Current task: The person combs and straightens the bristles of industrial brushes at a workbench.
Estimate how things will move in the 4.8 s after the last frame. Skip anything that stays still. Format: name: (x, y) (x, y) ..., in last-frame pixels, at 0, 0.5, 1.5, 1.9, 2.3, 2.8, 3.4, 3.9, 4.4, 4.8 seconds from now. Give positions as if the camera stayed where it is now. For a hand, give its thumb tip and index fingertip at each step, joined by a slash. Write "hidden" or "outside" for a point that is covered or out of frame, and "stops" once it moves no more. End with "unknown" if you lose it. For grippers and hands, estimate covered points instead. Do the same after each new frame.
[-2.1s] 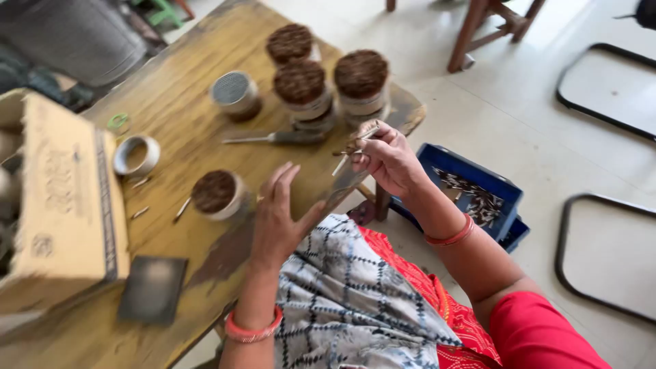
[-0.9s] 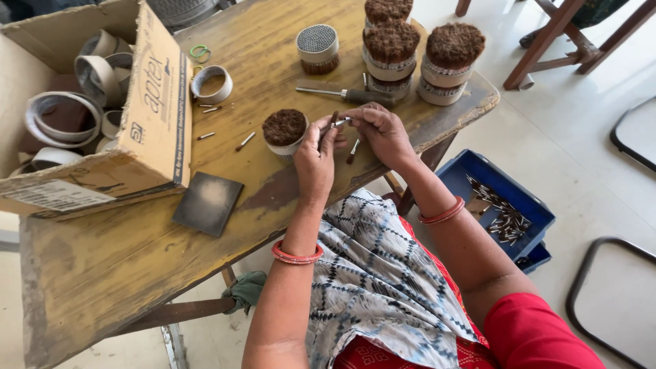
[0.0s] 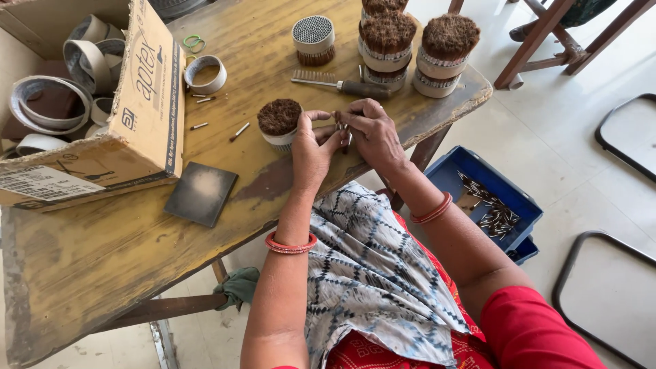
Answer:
round bundle of brown bristle tips in a white ring: (280, 122) (280, 122) (289, 119) (293, 124) (290, 123) (286, 110) (297, 124) (292, 118) (290, 123) (287, 128)
small brush tip with metal ferrule: (346, 142) (346, 142) hidden hidden hidden hidden hidden (340, 128) (470, 148) hidden
left hand: (343, 130)/(330, 116) (343, 129)/(320, 109) (296, 134)/(268, 85) (305, 142)/(283, 88) (309, 133)/(265, 75) (305, 129)/(237, 73) (307, 133)/(253, 72) (306, 134)/(255, 75) (303, 135)/(271, 87) (293, 136)/(275, 95)
right hand: (348, 127)/(338, 111) (340, 130)/(337, 101) (305, 134)/(293, 131) (302, 130)/(295, 128) (290, 120)/(275, 109) (278, 126)/(271, 71) (278, 140)/(264, 83) (347, 131)/(354, 126) (473, 153)/(477, 152) (333, 130)/(330, 122)

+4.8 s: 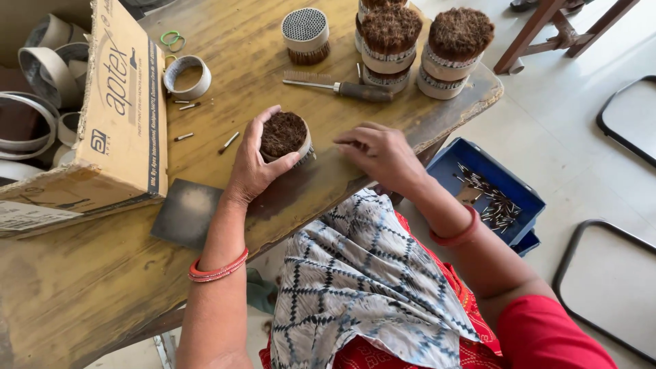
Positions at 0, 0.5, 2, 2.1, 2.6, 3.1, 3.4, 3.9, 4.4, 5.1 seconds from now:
round bundle of brown bristle tips in a white ring: (285, 137) (285, 137) (301, 133) (300, 140) (291, 138) (293, 141) (284, 125) (278, 139) (283, 133) (287, 156)
left hand: (297, 156)/(275, 108) (299, 155)/(274, 108) (310, 160)/(281, 112) (310, 165)/(278, 113) (293, 161)/(272, 119) (290, 178)/(268, 114) (282, 156)/(253, 121) (268, 175)/(260, 106) (278, 159)/(253, 129) (279, 185)/(270, 134)
right hand: (343, 149)/(339, 139) (318, 153)/(318, 141) (317, 169)/(291, 108) (314, 170)/(287, 106) (308, 161)/(284, 110) (307, 173)/(275, 109) (309, 135)/(284, 94) (292, 172)/(263, 103) (302, 143)/(283, 103) (300, 186)/(274, 124)

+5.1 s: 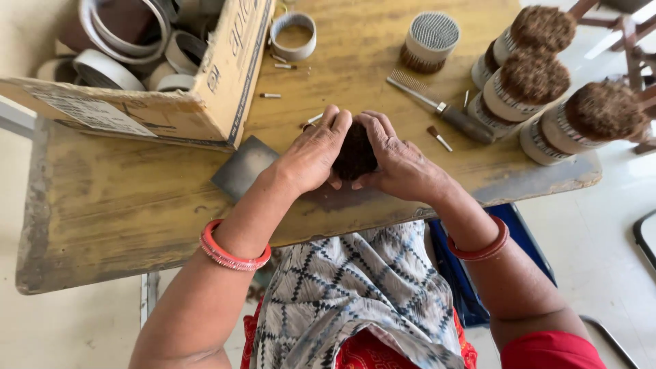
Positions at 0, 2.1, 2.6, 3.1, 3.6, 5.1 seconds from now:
round bundle of brown bristle tips in a white ring: (354, 152) hidden hidden (266, 158) (225, 134) (243, 135)
small brush tip with metal ferrule: (440, 138) (450, 169) hidden hidden hidden hidden
right hand: (355, 187)/(357, 116) (428, 159)/(433, 149) (540, 239)/(539, 237) (342, 235)/(338, 231) (347, 239)/(342, 235) (340, 235)/(334, 231)

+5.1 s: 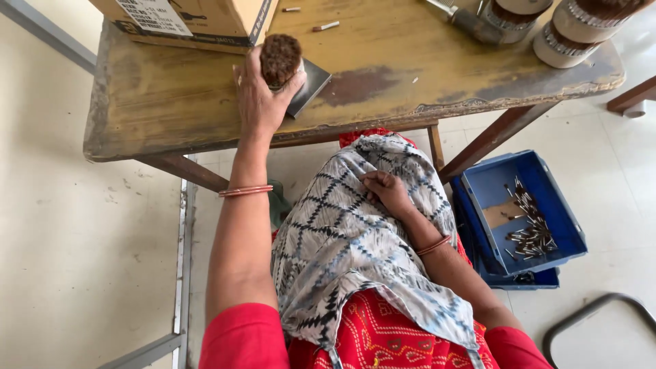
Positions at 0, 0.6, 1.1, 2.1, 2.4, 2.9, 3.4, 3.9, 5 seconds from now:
round bundle of brown bristle tips in a white ring: (281, 63) (243, 24) (263, 60) (282, 65) (275, 69) (296, 67) (285, 73) (282, 73) (283, 60)
left hand: (304, 77)/(265, 44) (285, 34)/outside (289, 75)/(246, 47) (304, 80)/(269, 46) (298, 82)/(247, 43) (314, 84)/(279, 53) (307, 84)/(263, 49) (305, 86)/(253, 42) (310, 80)/(251, 36)
right hand: (367, 181)/(361, 179) (371, 184)/(364, 181) (366, 180)/(360, 177) (369, 182)/(363, 180) (366, 184)/(362, 181) (344, 200)/(340, 195) (364, 189)/(360, 187) (356, 188)/(352, 186) (360, 185)/(354, 182)

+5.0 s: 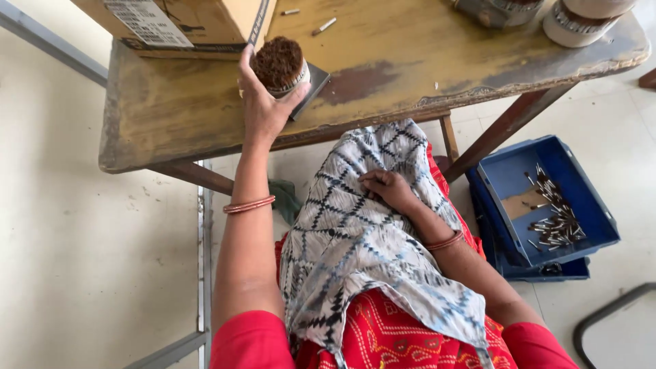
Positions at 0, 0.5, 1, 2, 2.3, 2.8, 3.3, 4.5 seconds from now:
round bundle of brown bristle tips in a white ring: (281, 67) (263, 41) (276, 62) (281, 62) (272, 75) (267, 55) (295, 70) (288, 78)
left hand: (308, 85)/(248, 46) (254, 43)/(220, 15) (303, 76)/(246, 41) (310, 85)/(270, 37) (296, 78)/(252, 54) (280, 70)/(254, 38) (326, 93)/(284, 46) (314, 96)/(257, 56)

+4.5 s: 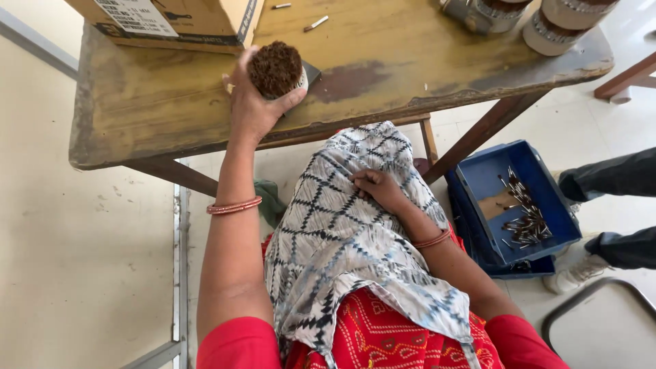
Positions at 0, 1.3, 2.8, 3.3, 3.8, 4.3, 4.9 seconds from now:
round bundle of brown bristle tips in a white ring: (277, 71) (272, 67) (305, 126) (344, 111) (354, 90) (338, 99) (326, 101)
metal comb with dark handle: (453, 8) (453, 8) (453, 8) (453, 8) outside outside (377, 103)
left hand: (303, 90)/(245, 47) (300, 84)/(245, 46) (295, 134)/(304, 109) (299, 109)/(327, 77) (318, 94)/(351, 67) (322, 110)/(330, 84) (335, 130)/(307, 85)
right hand: (358, 181)/(351, 180) (359, 181)/(352, 179) (374, 160)/(363, 158) (343, 155)/(366, 70) (454, 7)/outside (431, 23)/outside (394, 131)/(376, 99)

